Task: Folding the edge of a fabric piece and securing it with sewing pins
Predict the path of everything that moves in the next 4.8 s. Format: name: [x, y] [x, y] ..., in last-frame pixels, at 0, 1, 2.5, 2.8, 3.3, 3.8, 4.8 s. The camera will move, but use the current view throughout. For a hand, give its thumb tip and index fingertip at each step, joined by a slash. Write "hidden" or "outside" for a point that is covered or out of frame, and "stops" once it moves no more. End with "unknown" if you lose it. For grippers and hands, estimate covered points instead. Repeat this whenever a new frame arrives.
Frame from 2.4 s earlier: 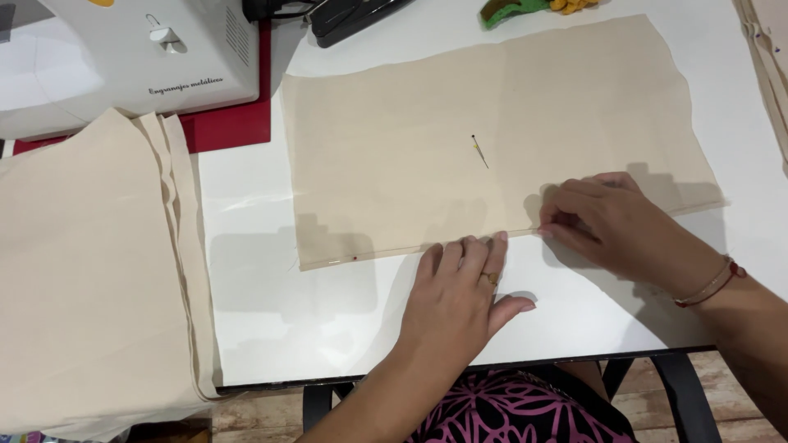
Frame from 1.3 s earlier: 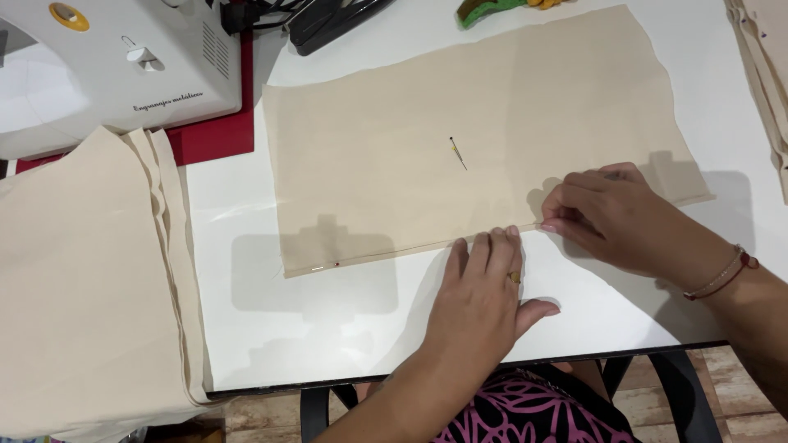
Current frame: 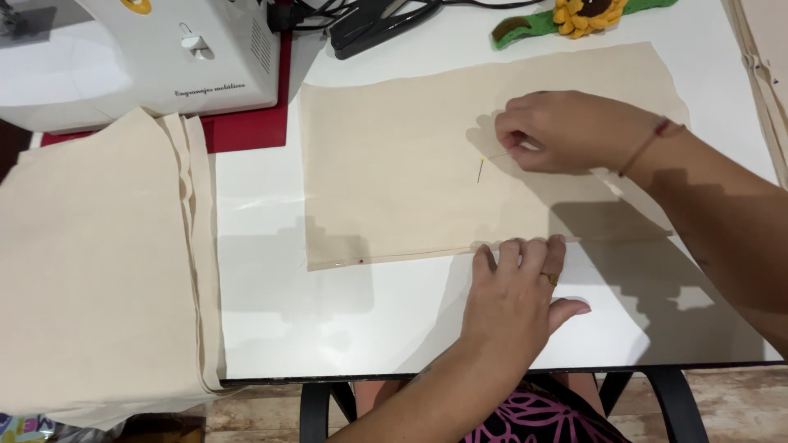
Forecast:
beige rectangular fabric piece: [486, 158] [494, 156] [498, 164] [500, 166] [496, 173] [496, 164] [482, 175]
black-headed sewing pin: hidden [558, 241] [539, 237] [540, 237] [538, 242] [524, 246] [488, 266]
yellow-headed sewing pin: [480, 171] [480, 171] [480, 171] [480, 171] [480, 171] [480, 171] [433, 231]
left hand: [587, 307]/[551, 235] [581, 304]/[544, 242] [553, 309]/[509, 299] [555, 313]/[509, 306] [556, 319]/[513, 307] [524, 313]/[488, 307] [383, 259]/[368, 211]
right hand: [520, 148]/[527, 152] [576, 238]/[568, 236] [561, 228]/[551, 233] [566, 226]/[552, 231] [553, 236]/[547, 233] [562, 271]/[537, 244] [441, 230]/[435, 220]

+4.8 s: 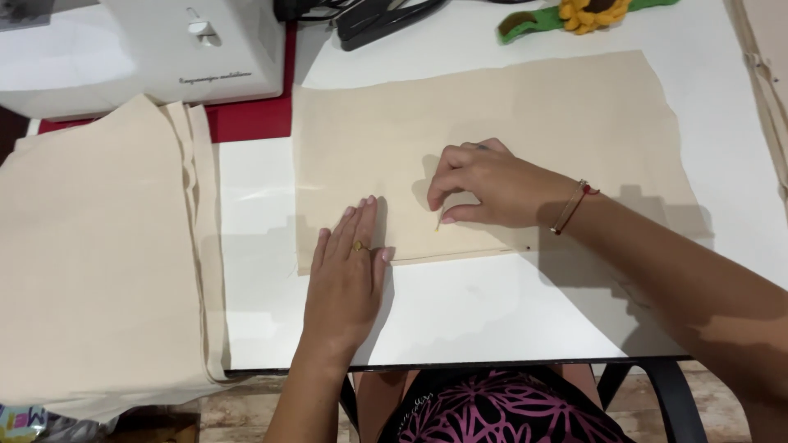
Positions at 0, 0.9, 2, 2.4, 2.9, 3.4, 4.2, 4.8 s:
beige rectangular fabric piece: [486, 166] [459, 167] [453, 172] [451, 172] [455, 169] [448, 174] [434, 172] [426, 173]
yellow-headed sewing pin: [440, 219] hidden [533, 163] stops
left hand: [387, 248]/[372, 201] [386, 256]/[355, 204] [558, 312]/[524, 251] [572, 319]/[530, 256] [585, 314]/[559, 247] [602, 316]/[581, 247] [636, 324]/[592, 251] [653, 331]/[613, 250]
right hand: [445, 220]/[438, 211] [467, 195]/[469, 186] [548, 255]/[560, 254] [573, 258]/[579, 256] [593, 262]/[602, 251] [604, 259]/[625, 256] [644, 256]/[654, 250] [651, 257]/[653, 251]

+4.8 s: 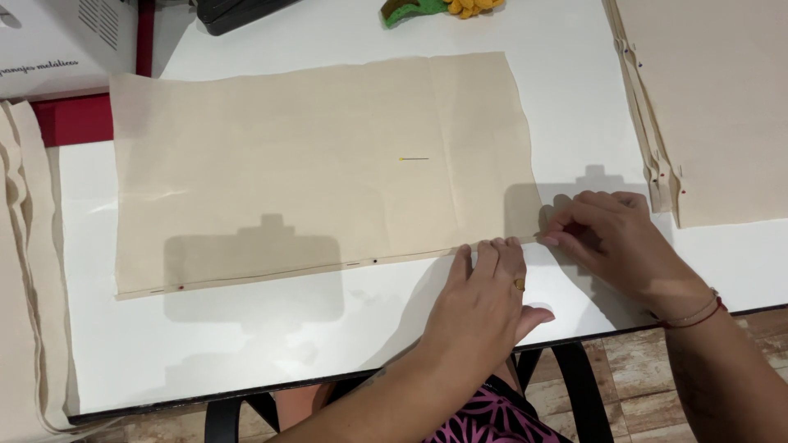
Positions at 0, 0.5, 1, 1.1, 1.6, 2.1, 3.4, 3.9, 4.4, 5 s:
yellow-headed sewing pin: [414, 159] [414, 159] [409, 163] [405, 163] [434, 152] [502, 169] [534, 243] [529, 242] [518, 242] [514, 239]
left hand: [551, 315]/[511, 238] [556, 314]/[530, 236] [560, 306]/[519, 258] [561, 304]/[516, 261] [563, 300]/[523, 254] [562, 302]/[524, 238] [536, 320]/[517, 265] [534, 319]/[515, 274] [527, 315]/[512, 277] [536, 322]/[508, 288]
right hand: [547, 242]/[550, 235] [551, 237]/[563, 246] [429, 164]/[423, 155] [413, 166]/[417, 160] [453, 144]/[440, 138] [526, 157]/[519, 161] [552, 249]/[547, 242] [557, 248]/[548, 244] [543, 244]/[535, 238] [526, 243]/[520, 237]

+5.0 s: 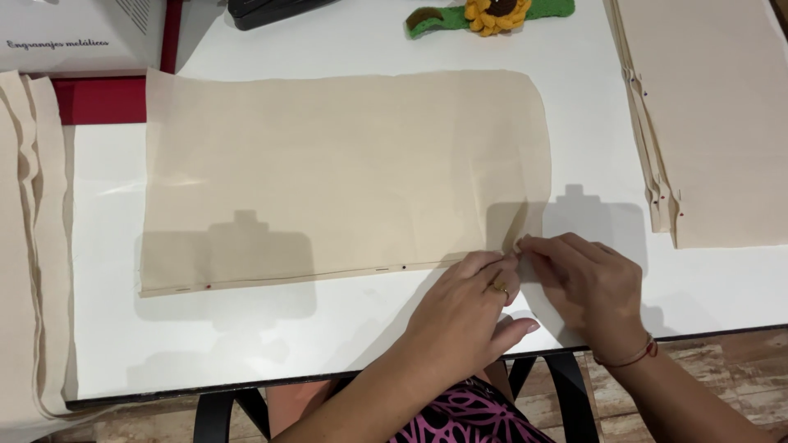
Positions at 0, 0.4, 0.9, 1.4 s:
beige rectangular fabric piece: [345, 175] [349, 170] [390, 175] [395, 171]
yellow-headed sewing pin: [518, 247] [549, 286] stops
left hand: [536, 329]/[509, 294] [524, 319]/[504, 290] [534, 332]/[521, 311] [537, 346]/[525, 333]
right hand: [528, 252]/[524, 246] [552, 272]/[547, 256] [570, 223]/[562, 203] [487, 135]/[471, 100]

